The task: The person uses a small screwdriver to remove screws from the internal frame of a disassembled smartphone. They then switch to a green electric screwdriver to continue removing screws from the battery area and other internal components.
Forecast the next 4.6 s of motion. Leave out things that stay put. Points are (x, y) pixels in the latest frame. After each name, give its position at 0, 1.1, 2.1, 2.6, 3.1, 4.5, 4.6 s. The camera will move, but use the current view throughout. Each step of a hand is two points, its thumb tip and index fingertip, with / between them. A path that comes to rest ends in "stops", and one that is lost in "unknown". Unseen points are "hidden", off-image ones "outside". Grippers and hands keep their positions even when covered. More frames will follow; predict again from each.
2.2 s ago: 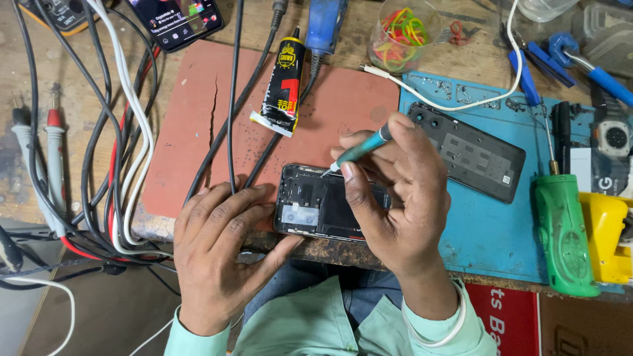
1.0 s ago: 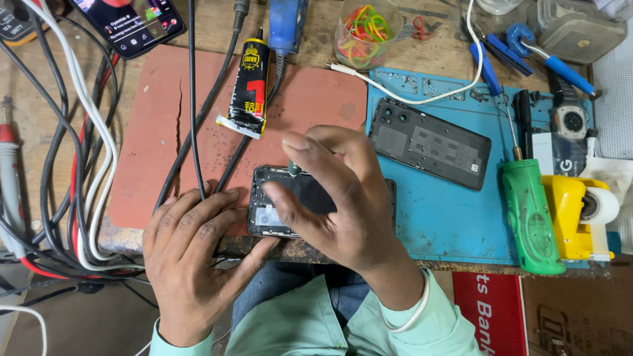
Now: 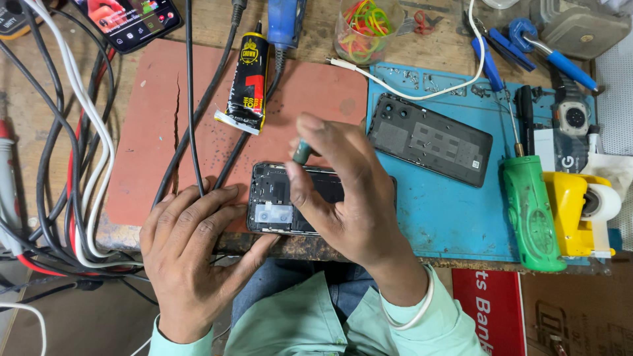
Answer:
small teal precision screwdriver: (302, 153) (319, 143) (527, 93) (337, 166) (305, 177) (291, 179) (296, 188)
left hand: (272, 237)/(236, 207) (265, 237)/(232, 209) (262, 236)/(229, 212) (258, 238)/(224, 216) stops
right hand: (286, 169)/(310, 123) (307, 164)/(357, 109) (514, 102)/(531, 82) (331, 187)/(400, 135) (300, 197)/(343, 150) (268, 196)/(309, 144) (275, 206)/(314, 144)

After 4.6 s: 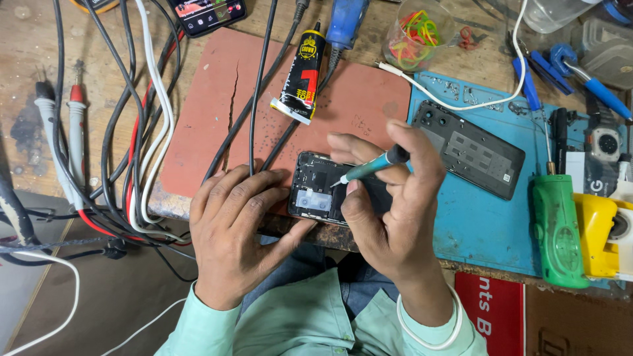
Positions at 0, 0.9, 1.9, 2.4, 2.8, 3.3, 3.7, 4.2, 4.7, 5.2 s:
small teal precision screwdriver: (370, 168) (372, 160) (420, 144) (573, 108) (577, 105) (583, 116) (385, 197) (358, 209) (340, 219) (351, 210)
right hand: (346, 184)/(395, 130) (366, 172)/(396, 126) (408, 159)/(494, 107) (555, 122)/(575, 102) (561, 121)/(582, 94) (578, 128)/(631, 97) (372, 214)/(445, 167) (350, 224)/(390, 182) (326, 229)/(353, 212) (332, 222)/(373, 192)

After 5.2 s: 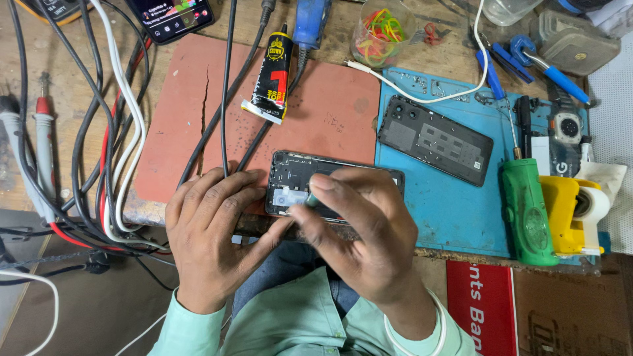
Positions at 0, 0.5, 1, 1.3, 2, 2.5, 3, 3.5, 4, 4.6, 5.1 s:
small teal precision screwdriver: (313, 200) (303, 197) (295, 204) (300, 198) (423, 132) (518, 86) (548, 100) (328, 196) (305, 197) (279, 208) (282, 201)
left hand: (287, 219)/(259, 191) (285, 216)/(255, 190) (283, 216)/(253, 192) (282, 220)/(252, 192) (281, 216)/(253, 192) (285, 216)/(257, 193) (285, 220)/(257, 194) (281, 219)/(252, 195) (276, 219)/(247, 195) (276, 225)/(247, 195) (278, 232)/(259, 199)
right hand: (298, 214)/(329, 180) (293, 206)/(307, 162) (298, 212)/(294, 181) (295, 219)/(314, 178) (408, 154)/(483, 100) (510, 98)/(521, 77) (528, 111)/(539, 100) (314, 212)/(369, 159) (299, 215)/(333, 166) (265, 229)/(289, 185) (275, 218)/(288, 175)

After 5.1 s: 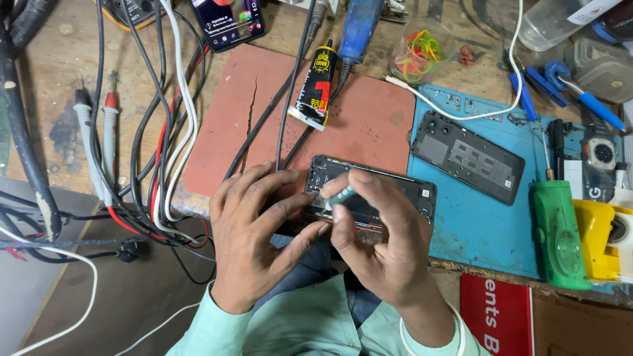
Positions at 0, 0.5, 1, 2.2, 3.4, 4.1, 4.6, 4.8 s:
small teal precision screwdriver: (341, 196) (335, 204) (334, 203) (535, 112) (326, 179) (307, 186) (327, 180) (338, 180)
left hand: (323, 228)/(308, 196) (333, 215)/(310, 212) (343, 221)/(310, 192) (310, 232)/(262, 182) (307, 234)/(257, 182) (307, 235)/(258, 182) (309, 231)/(267, 180) (314, 229)/(272, 178)
right hand: (328, 213)/(355, 172) (306, 222)/(352, 179) (320, 211)/(350, 179) (538, 116)/(564, 91) (317, 197)/(348, 149) (297, 198)/(317, 160) (311, 195)/(331, 155) (315, 197)/(341, 155)

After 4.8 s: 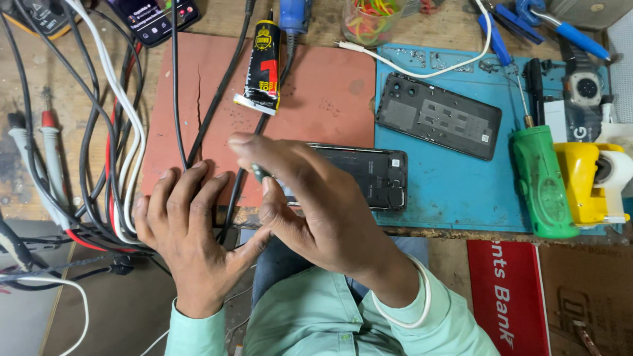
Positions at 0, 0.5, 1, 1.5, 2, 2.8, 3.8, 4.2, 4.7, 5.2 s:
small teal precision screwdriver: (260, 173) (260, 174) (260, 166) (276, 148) (501, 49) (511, 52) (281, 131) (264, 140) (249, 154) (251, 156)
right hand: (247, 194)/(247, 147) (253, 196)/(243, 143) (258, 182)/(256, 126) (271, 170)/(292, 100) (487, 73)/(512, 40) (510, 69)/(540, 28) (273, 153)/(303, 90) (259, 167)/(269, 104) (244, 171)/(240, 127) (249, 173)/(247, 121)

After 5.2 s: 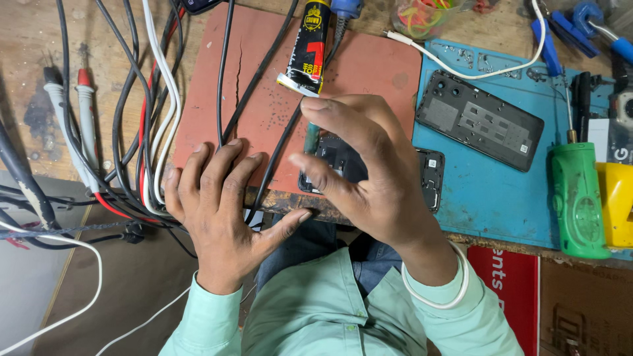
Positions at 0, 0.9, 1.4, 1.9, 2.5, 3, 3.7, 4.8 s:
small teal precision screwdriver: (311, 139) (308, 148) (304, 143) (315, 131) (309, 133) (312, 127) (282, 105) (301, 109)
right hand: (305, 157)/(323, 102) (287, 165)/(305, 118) (297, 165)/(304, 115) (305, 160)/(318, 95) (304, 153)/(312, 88) (306, 145)/(313, 85) (331, 138)/(331, 98) (319, 144)/(322, 81)

